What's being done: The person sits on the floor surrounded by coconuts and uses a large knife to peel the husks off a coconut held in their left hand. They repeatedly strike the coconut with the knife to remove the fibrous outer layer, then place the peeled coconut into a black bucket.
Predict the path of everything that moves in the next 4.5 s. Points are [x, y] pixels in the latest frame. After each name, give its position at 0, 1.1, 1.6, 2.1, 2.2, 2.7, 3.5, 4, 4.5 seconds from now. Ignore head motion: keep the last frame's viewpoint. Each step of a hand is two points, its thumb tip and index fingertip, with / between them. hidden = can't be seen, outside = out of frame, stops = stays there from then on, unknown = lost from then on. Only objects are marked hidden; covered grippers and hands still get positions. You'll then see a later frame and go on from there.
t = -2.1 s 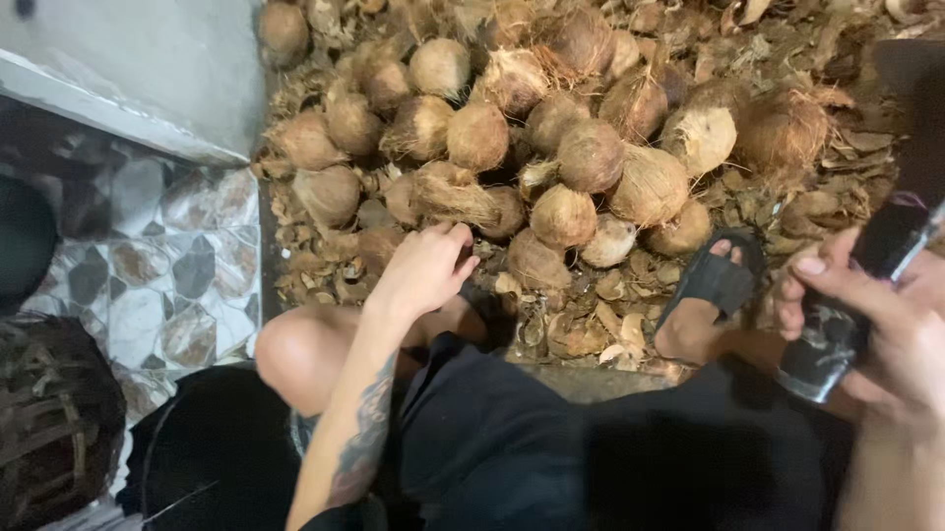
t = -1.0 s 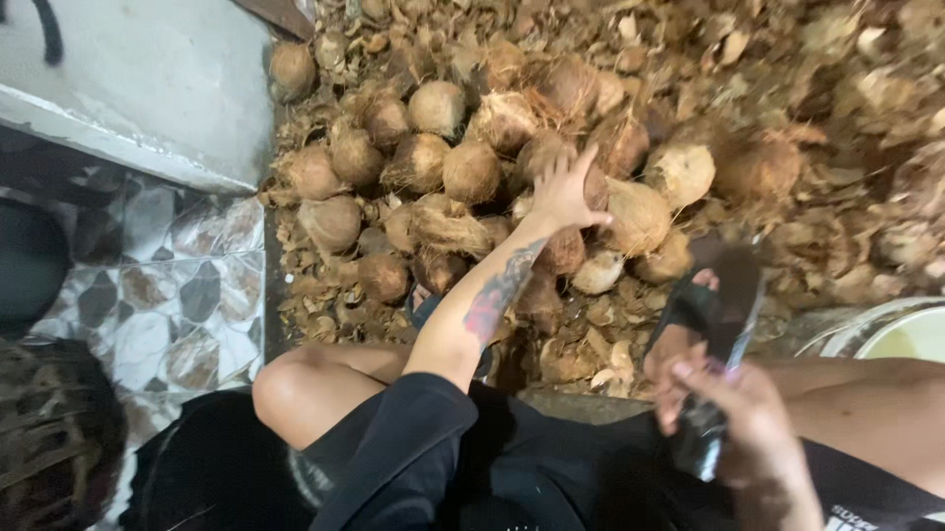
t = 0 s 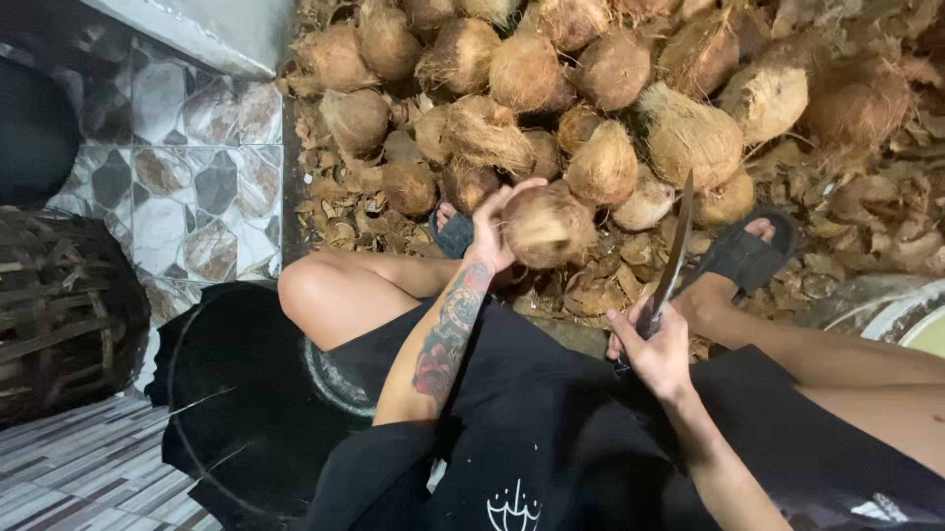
round brown coconut: [543, 226] [535, 225] [544, 200] [553, 218] [550, 226] [536, 234] [546, 229] [545, 230] [544, 222]
large black-handled knife: [667, 273] [599, 276] [615, 279] [619, 273] [621, 267] [686, 308] [590, 292] [595, 274] [614, 276]
left hand: [507, 178]/[546, 176] [516, 186]/[540, 198] [497, 175]/[544, 177] [513, 180]/[549, 171] [534, 188]/[563, 190] [520, 207]/[546, 216] [532, 194]/[550, 196] [531, 198]/[551, 204] [525, 193]/[551, 195]
right hand: [612, 319]/[625, 334] [594, 323]/[597, 328] [601, 316]/[601, 341] [587, 325]/[594, 334] [585, 325]/[591, 334] [597, 387]/[612, 385] [588, 348]/[597, 364] [593, 344]/[600, 356] [605, 330]/[609, 342]

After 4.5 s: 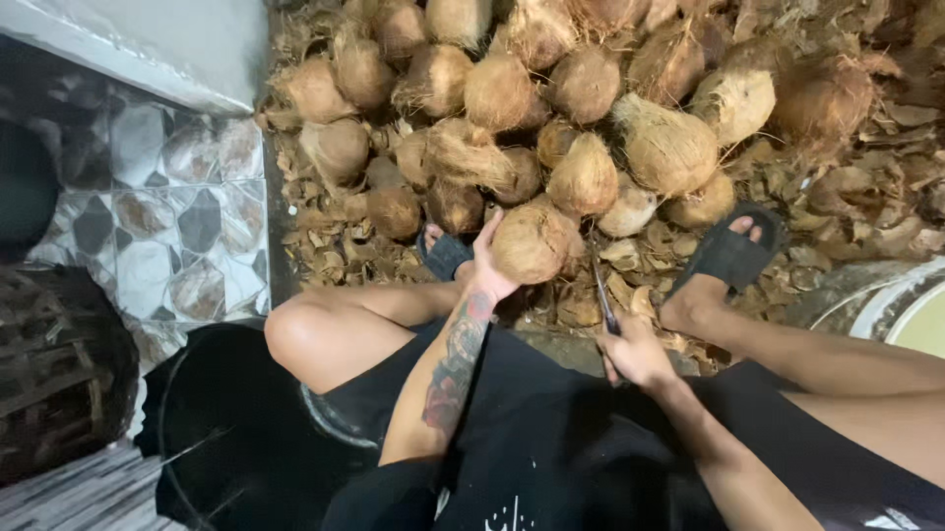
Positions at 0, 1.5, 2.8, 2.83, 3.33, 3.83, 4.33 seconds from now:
large black-handled knife: [602, 292] [576, 293] [603, 300] [613, 295] [613, 291] [603, 312] [603, 318]
right hand: [599, 348]/[604, 360] [579, 354]/[581, 355] [598, 364]/[601, 364] [600, 377]/[604, 371] [606, 359]/[609, 369] [596, 358]/[602, 372] [592, 356]/[604, 390]

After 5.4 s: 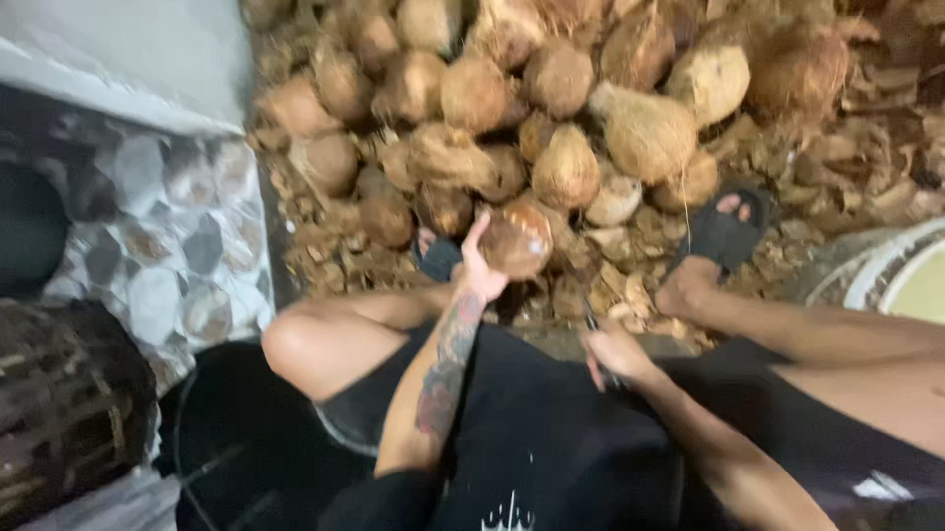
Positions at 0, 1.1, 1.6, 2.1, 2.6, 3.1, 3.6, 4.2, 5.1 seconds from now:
large black-handled knife: [589, 314] [588, 296] [579, 286] [571, 282] [566, 281] [547, 291] [576, 281] [580, 286] [637, 379]
left hand: [484, 217]/[510, 218] [507, 210]/[512, 221] [499, 211]/[507, 221] [489, 216]/[506, 229] [482, 214]/[501, 209] [505, 213]/[520, 224] [517, 219]/[519, 212] [498, 214]/[510, 218] [495, 212]/[511, 211]
right hand: [577, 337]/[591, 371] [586, 339]/[596, 358] [578, 337]/[590, 362] [579, 343]/[586, 353] [581, 344]/[589, 350] [580, 352]/[586, 339] [589, 339]/[599, 339] [577, 336]/[585, 350] [582, 370]/[588, 360]

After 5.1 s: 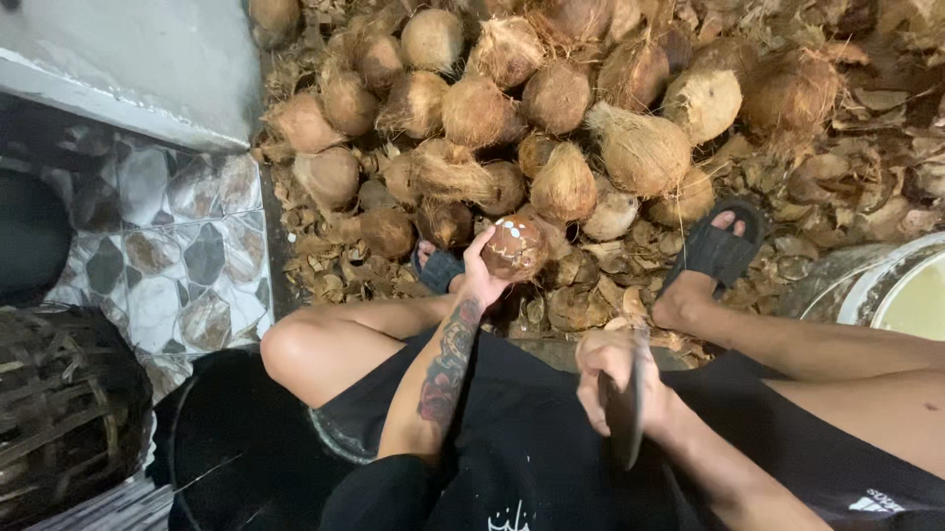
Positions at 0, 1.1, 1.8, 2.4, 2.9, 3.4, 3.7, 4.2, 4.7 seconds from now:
large black-handled knife: [633, 395] [571, 375] [579, 305] [586, 311] [592, 319] [662, 411] [581, 299] [579, 290] [597, 302]
left hand: [495, 231]/[510, 230] [486, 223]/[512, 226] [496, 224]/[506, 230] [467, 218]/[494, 218] [472, 220]/[502, 218] [508, 226]/[526, 230] [502, 222]/[517, 228] [494, 232]/[511, 231] [489, 235]/[508, 233]
right hand: [580, 386]/[585, 376] [568, 393]/[585, 371] [566, 341]/[577, 359] [579, 349]/[582, 358] [582, 346]/[580, 334] [597, 379]/[611, 355] [590, 365]/[596, 369] [587, 353]/[594, 358] [598, 350]/[602, 363]

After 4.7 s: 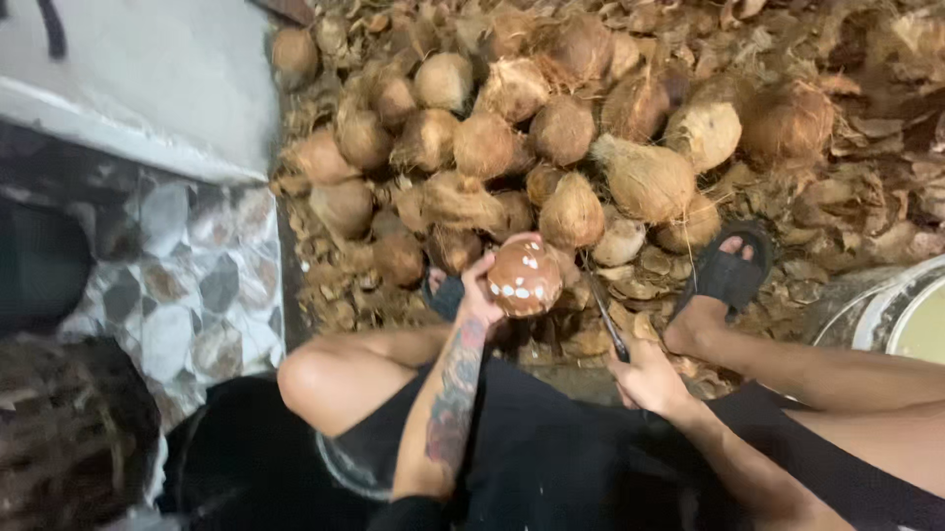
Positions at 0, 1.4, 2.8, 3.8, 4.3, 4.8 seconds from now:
round brown coconut: [524, 277] [528, 261] [524, 267] [529, 272] [526, 271] [519, 258]
large black-handled knife: [607, 317] [574, 312] [588, 322] [632, 285] [612, 305] [610, 290]
left hand: [498, 252]/[517, 250] [515, 257]/[525, 236] [515, 238]/[525, 250] [510, 246]/[524, 250] [504, 245]/[524, 249] [486, 239]/[513, 240]
right hand: [609, 365]/[614, 379] [581, 390]/[586, 391] [596, 377]/[606, 384] [613, 374]/[622, 379] [614, 376]/[620, 377] [612, 359]/[618, 357]

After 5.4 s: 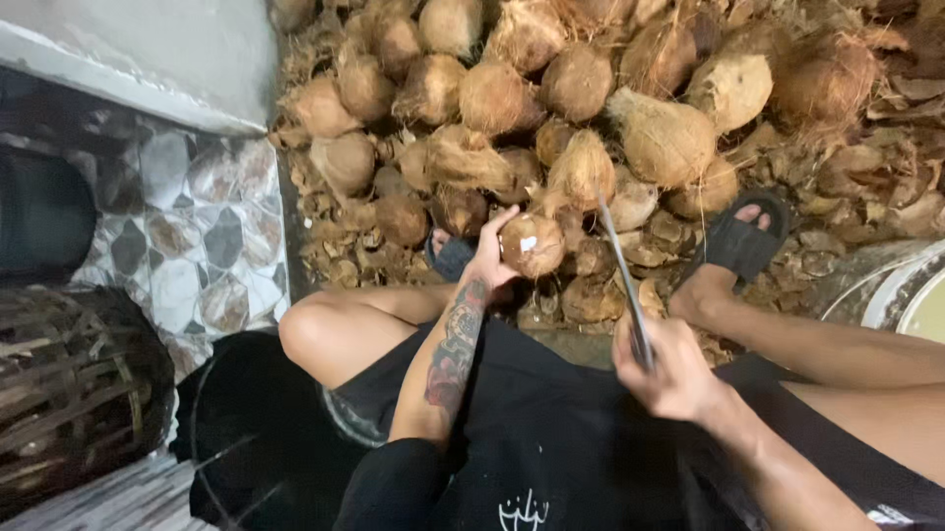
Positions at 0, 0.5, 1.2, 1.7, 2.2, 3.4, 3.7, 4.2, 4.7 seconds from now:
large black-handled knife: [626, 283] [604, 272] [630, 340] [668, 289] [632, 249] [731, 320] [617, 297] [605, 288] [600, 299]
left hand: [523, 211]/[536, 223] [525, 220]/[535, 230] [531, 223]/[536, 237] [514, 219]/[531, 223] [496, 213]/[516, 217] [517, 223]/[530, 224] [519, 232]/[535, 225] [517, 240]/[524, 220] [505, 217]/[532, 210]
right hand: [611, 364]/[622, 360] [604, 362]/[605, 356] [609, 370]/[622, 366] [615, 369]/[622, 368] [616, 342]/[620, 344] [698, 350]/[685, 384] [609, 351]/[619, 381] [613, 336]/[617, 348] [595, 344]/[607, 370]

